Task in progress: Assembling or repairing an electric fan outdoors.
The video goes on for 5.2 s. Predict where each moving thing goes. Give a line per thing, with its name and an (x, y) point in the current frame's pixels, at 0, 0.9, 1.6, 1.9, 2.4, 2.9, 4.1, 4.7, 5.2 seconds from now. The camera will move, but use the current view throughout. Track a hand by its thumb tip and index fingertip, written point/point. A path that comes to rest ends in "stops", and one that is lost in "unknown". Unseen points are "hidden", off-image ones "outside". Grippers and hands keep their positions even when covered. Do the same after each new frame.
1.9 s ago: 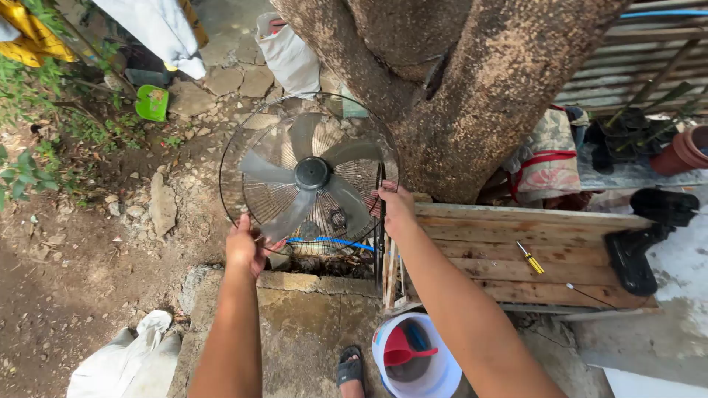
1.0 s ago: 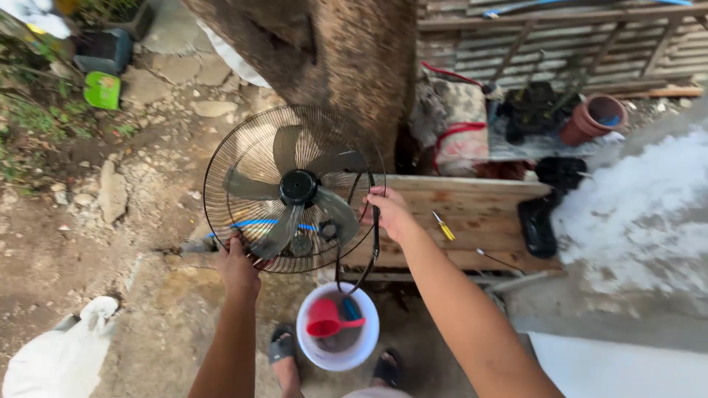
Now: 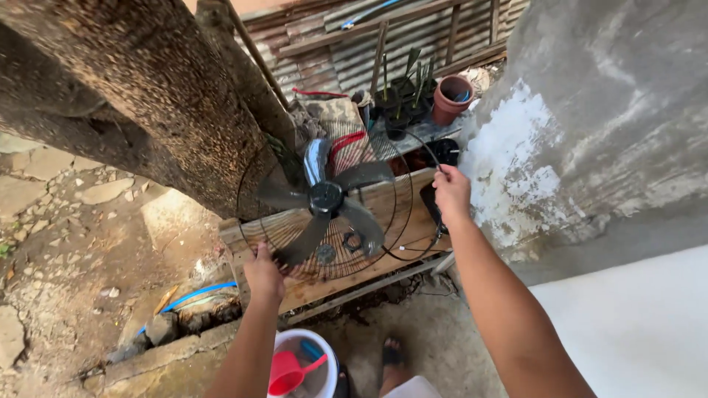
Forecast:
five-blade fan propeller: (325, 197) (358, 171) (366, 160) (365, 155) (362, 156) (368, 148) (348, 148) (356, 128) (383, 86)
rear wire grille with open hub: (323, 200) (360, 169) (367, 157) (365, 151) (363, 152) (356, 157) (350, 149) (351, 153) (349, 182)
front wire grille with solid hub: (325, 199) (357, 175) (365, 166) (363, 162) (361, 162) (368, 155) (353, 147) (358, 162) (358, 162)
black grille rim ring: (404, 196) (365, 228) (363, 215) (369, 217) (381, 229) (383, 246) stops
black star-shaped lock nut: (353, 240) (387, 196) (387, 183) (387, 177) (385, 176) (391, 170) (373, 167) (371, 173) (372, 211)
round grey blade cap: (325, 254) (370, 208) (370, 191) (371, 184) (369, 185) (375, 178) (357, 177) (356, 184) (355, 221)
left hand: (262, 241)/(266, 240) (324, 198)/(327, 197) (327, 183)/(330, 186) (327, 179)/(329, 182) (319, 188)/(322, 187) (322, 188)/(322, 189) (319, 177)/(318, 175) (319, 183)/(315, 182) (313, 218)/(314, 216)
right hand: (436, 171)/(435, 166) (407, 210)/(409, 208) (416, 163)/(417, 162) (416, 153)/(421, 149) (416, 147)/(418, 147) (426, 138)/(425, 140) (381, 145)/(386, 131) (372, 137)/(373, 116) (391, 105)/(399, 82)

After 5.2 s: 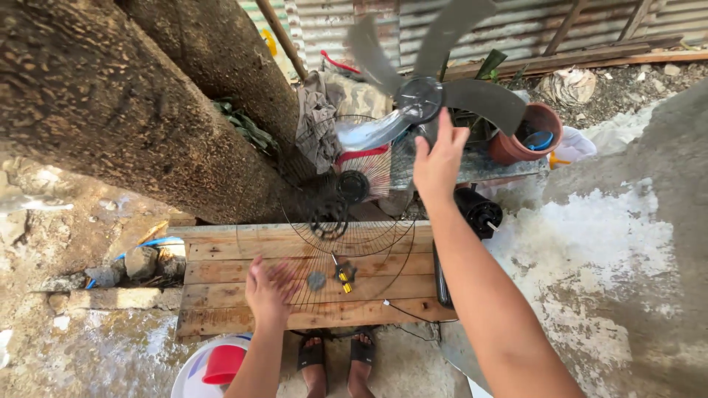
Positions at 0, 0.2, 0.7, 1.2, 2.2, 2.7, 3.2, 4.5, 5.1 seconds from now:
five-blade fan propeller: (419, 98) (424, 106) (357, 181) (350, 185) stops
rear wire grille with open hub: (329, 219) (308, 247) (310, 244) (326, 218) (328, 212) (327, 208) (321, 209) (349, 186) (349, 186)
black star-shaped lock nut: (345, 272) (328, 301) (332, 296) (350, 267) (323, 272) (322, 263) hidden hidden hidden
round grey blade cap: (316, 280) (299, 311) (302, 309) (321, 276) (317, 271) (315, 268) hidden hidden hidden
left hand: (256, 266)/(263, 256) (234, 301)/(242, 292) (238, 302)/(246, 291) (257, 268)/(267, 258) (262, 257)/(270, 245) (260, 253)/(268, 245) (257, 258)/(262, 247) (310, 212)/(290, 200) (294, 313)/(296, 313)
right hand: (419, 140)/(445, 108) (430, 147)/(446, 116) (392, 186)/(388, 178) (331, 246)/(342, 217) (304, 258)/(307, 234) (330, 279)/(307, 266) (381, 177)/(378, 162) (422, 190)/(433, 164) (307, 328)/(304, 324)

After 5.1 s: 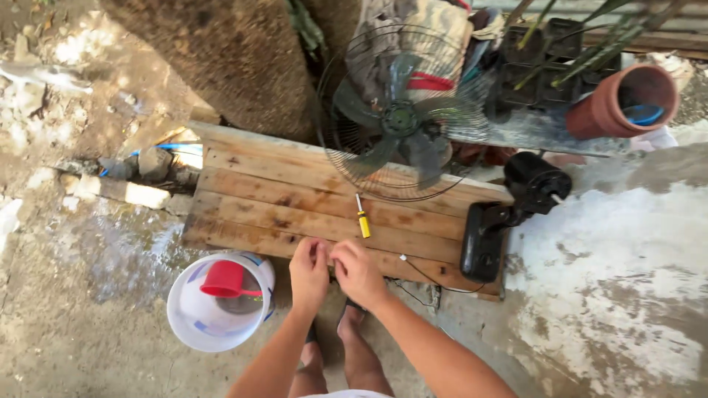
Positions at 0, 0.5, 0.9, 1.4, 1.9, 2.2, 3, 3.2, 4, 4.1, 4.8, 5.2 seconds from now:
rear wire grille with open hub: (399, 122) (399, 122) (399, 122) (399, 122) (399, 122) (399, 122) (399, 122) (399, 122) (433, 108) (445, 96) (439, 14) (419, 32)
black grille rim ring: (347, 275) (347, 275) (351, 278) (334, 267) (297, 247) (272, 178) (284, 166) (281, 161) (280, 164) (271, 159) stops
left hand: (322, 244)/(323, 245) (300, 275)/(298, 272) (315, 259)/(310, 247) (308, 297)/(312, 288) (313, 265)/(311, 240) (288, 249)/(280, 219) (334, 186)/(330, 159) (341, 175)/(337, 165) (371, 164)/(357, 143) (370, 158)/(355, 138) outside outside
right hand: (337, 262)/(334, 257) (312, 296)/(306, 285) (324, 279)/(320, 261) (333, 300)/(327, 281) (357, 256)/(359, 243) (345, 193)/(346, 184) (379, 164)/(384, 150) (446, 163)/(469, 153) (512, 153)/(520, 152) (530, 144)/(539, 143) (670, 50)/(687, 45) (569, 173)/(604, 94)

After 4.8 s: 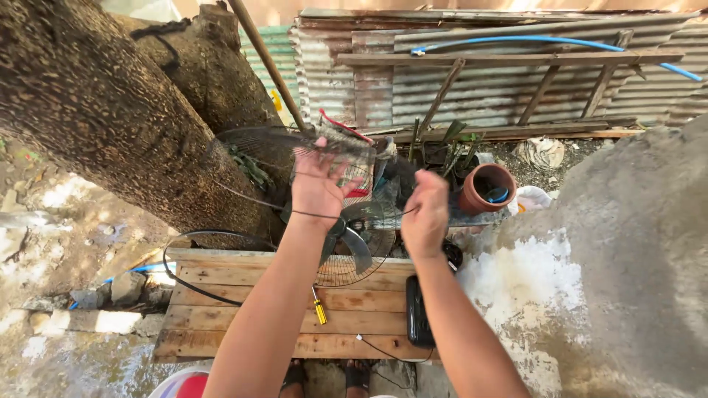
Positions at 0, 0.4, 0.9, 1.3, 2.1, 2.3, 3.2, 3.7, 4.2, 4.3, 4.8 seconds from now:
rear wire grille with open hub: (315, 171) (306, 181) (316, 194) (333, 200) (336, 219) (325, 232) (419, 220) (399, 220) (392, 220) (393, 219) (398, 223)
left hand: (305, 152)/(326, 145) (277, 162)/(312, 170) (320, 182)/(325, 176) (294, 178)/(317, 173) (292, 186)/(305, 182) (300, 190)/(313, 183) (347, 231)/(354, 227) (328, 235)/(333, 227) (314, 236)/(320, 228) (313, 236)/(320, 228) (320, 236)/(326, 229)
right hand: (418, 190)/(418, 190) (361, 265)/(373, 221) (336, 187)/(336, 176) (344, 184)/(343, 173) (363, 194)/(359, 180) (337, 217)/(329, 205) (458, 247)/(463, 232) (423, 249)/(449, 222) (407, 252)/(432, 223) (404, 251)/(428, 222) (400, 251)/(417, 224)

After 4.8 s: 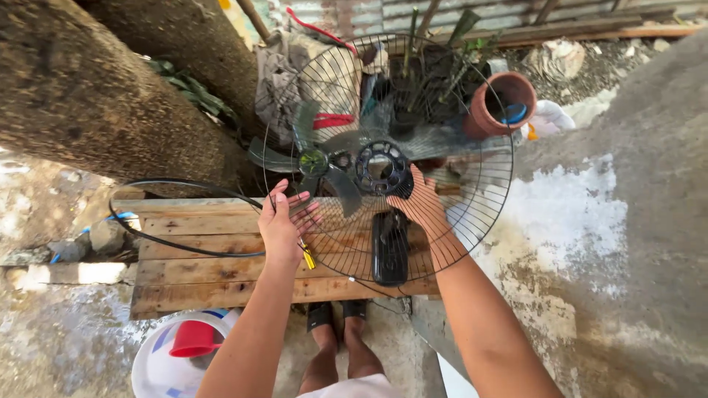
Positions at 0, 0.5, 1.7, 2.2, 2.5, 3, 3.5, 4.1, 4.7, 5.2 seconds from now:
rear wire grille with open hub: (381, 167) (387, 180) (387, 180) (384, 182) (383, 180) (383, 183) (385, 184) (389, 182) (383, 186) (383, 186)
left hand: (278, 193)/(287, 183) (290, 198)/(299, 187) (325, 217)/(325, 211) (328, 222)/(327, 214) (330, 220)/(328, 213) (331, 220)/(329, 215) (334, 225)/(307, 220) (356, 214)/(335, 198) (306, 199)/(299, 185) (282, 199)/(280, 191)
right hand: (386, 199)/(405, 165) (397, 207)/(407, 183) (454, 191)/(471, 165) (399, 207)/(407, 167) (398, 206)/(404, 168) (396, 205)/(403, 168) (396, 206)/(403, 168) (389, 205)/(400, 170) (310, 169)/(304, 158) (274, 173)/(280, 166)

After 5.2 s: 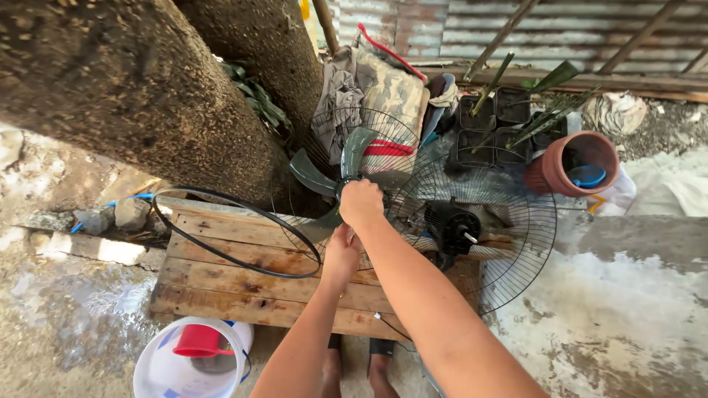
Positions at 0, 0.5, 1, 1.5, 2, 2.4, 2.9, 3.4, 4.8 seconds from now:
black star-shaped lock nut: hidden hidden hidden (361, 191) (417, 224) (490, 268) (521, 255) (489, 238) (482, 234)
left hand: (359, 233)/(356, 223) (352, 224)/(344, 209) (354, 226)/(344, 211) (338, 182)/(349, 174) (336, 193)/(400, 176) (381, 201)/(433, 184) (469, 231)/(460, 216) (460, 230)/(455, 228) (457, 228)/(456, 221)
right hand: (350, 201)/(357, 193) (359, 178)/(368, 194) (371, 188)/(384, 183) (362, 198)/(364, 172) (401, 247)/(416, 220) (448, 268)/(453, 229) (527, 254)/(542, 229) (475, 248)/(494, 218) (469, 249)/(485, 221)

